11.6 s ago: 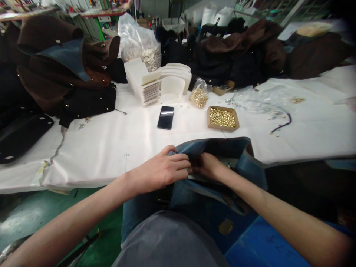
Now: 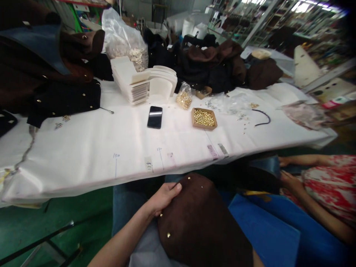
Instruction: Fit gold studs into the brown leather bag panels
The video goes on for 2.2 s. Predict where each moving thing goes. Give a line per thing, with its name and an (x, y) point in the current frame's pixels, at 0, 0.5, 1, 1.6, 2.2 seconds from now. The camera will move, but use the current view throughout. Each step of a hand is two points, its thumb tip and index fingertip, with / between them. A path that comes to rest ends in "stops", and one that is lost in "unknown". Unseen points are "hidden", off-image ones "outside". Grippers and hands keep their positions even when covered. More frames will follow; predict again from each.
brown leather bag with blue lining: (201, 222) (203, 222) (203, 223) (206, 228) (206, 229)
left hand: (182, 185)/(187, 195) (191, 191)/(194, 202) (196, 193)/(196, 200) (193, 195)/(196, 204) (194, 196)/(196, 209)

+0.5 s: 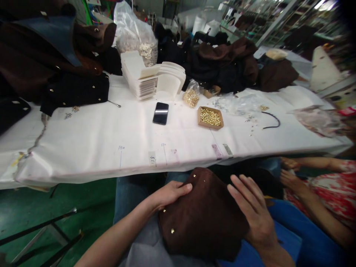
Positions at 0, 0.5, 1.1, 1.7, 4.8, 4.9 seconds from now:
brown leather bag with blue lining: (202, 215) (203, 215) (206, 220) (206, 221) (193, 158) (193, 159)
left hand: (192, 185)/(194, 196) (198, 187)/(197, 195) (195, 189)/(197, 199) (195, 190)/(196, 203) (188, 141)/(182, 137) (188, 140)/(183, 136)
right hand: (234, 203)/(228, 187) (233, 198)/(218, 193) (238, 204)/(221, 196) (236, 203)/(221, 194) (197, 141)/(194, 141) (196, 142)/(194, 141)

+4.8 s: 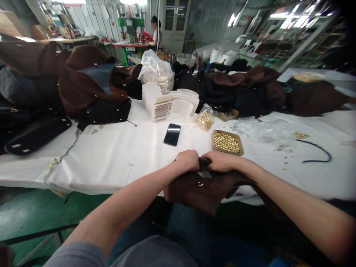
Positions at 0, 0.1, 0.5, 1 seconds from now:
brown leather bag with blue lining: (205, 188) (205, 189) (205, 191) (211, 200)

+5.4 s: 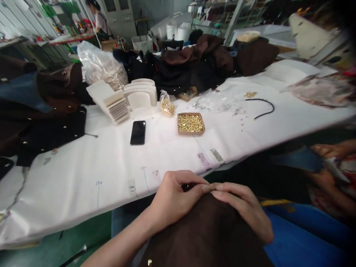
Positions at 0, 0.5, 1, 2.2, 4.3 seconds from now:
brown leather bag with blue lining: (206, 234) (189, 257) (185, 262) outside (178, 200)
left hand: (212, 187)/(216, 190) (194, 203)/(198, 206) (184, 208)/(187, 209) (179, 219)/(183, 207) (161, 220)/(163, 191)

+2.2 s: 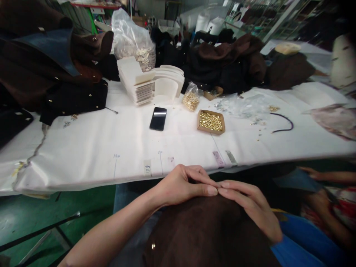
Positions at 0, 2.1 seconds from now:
brown leather bag with blue lining: (209, 234) (193, 186)
left hand: (225, 195)/(223, 187) (178, 199)/(178, 176)

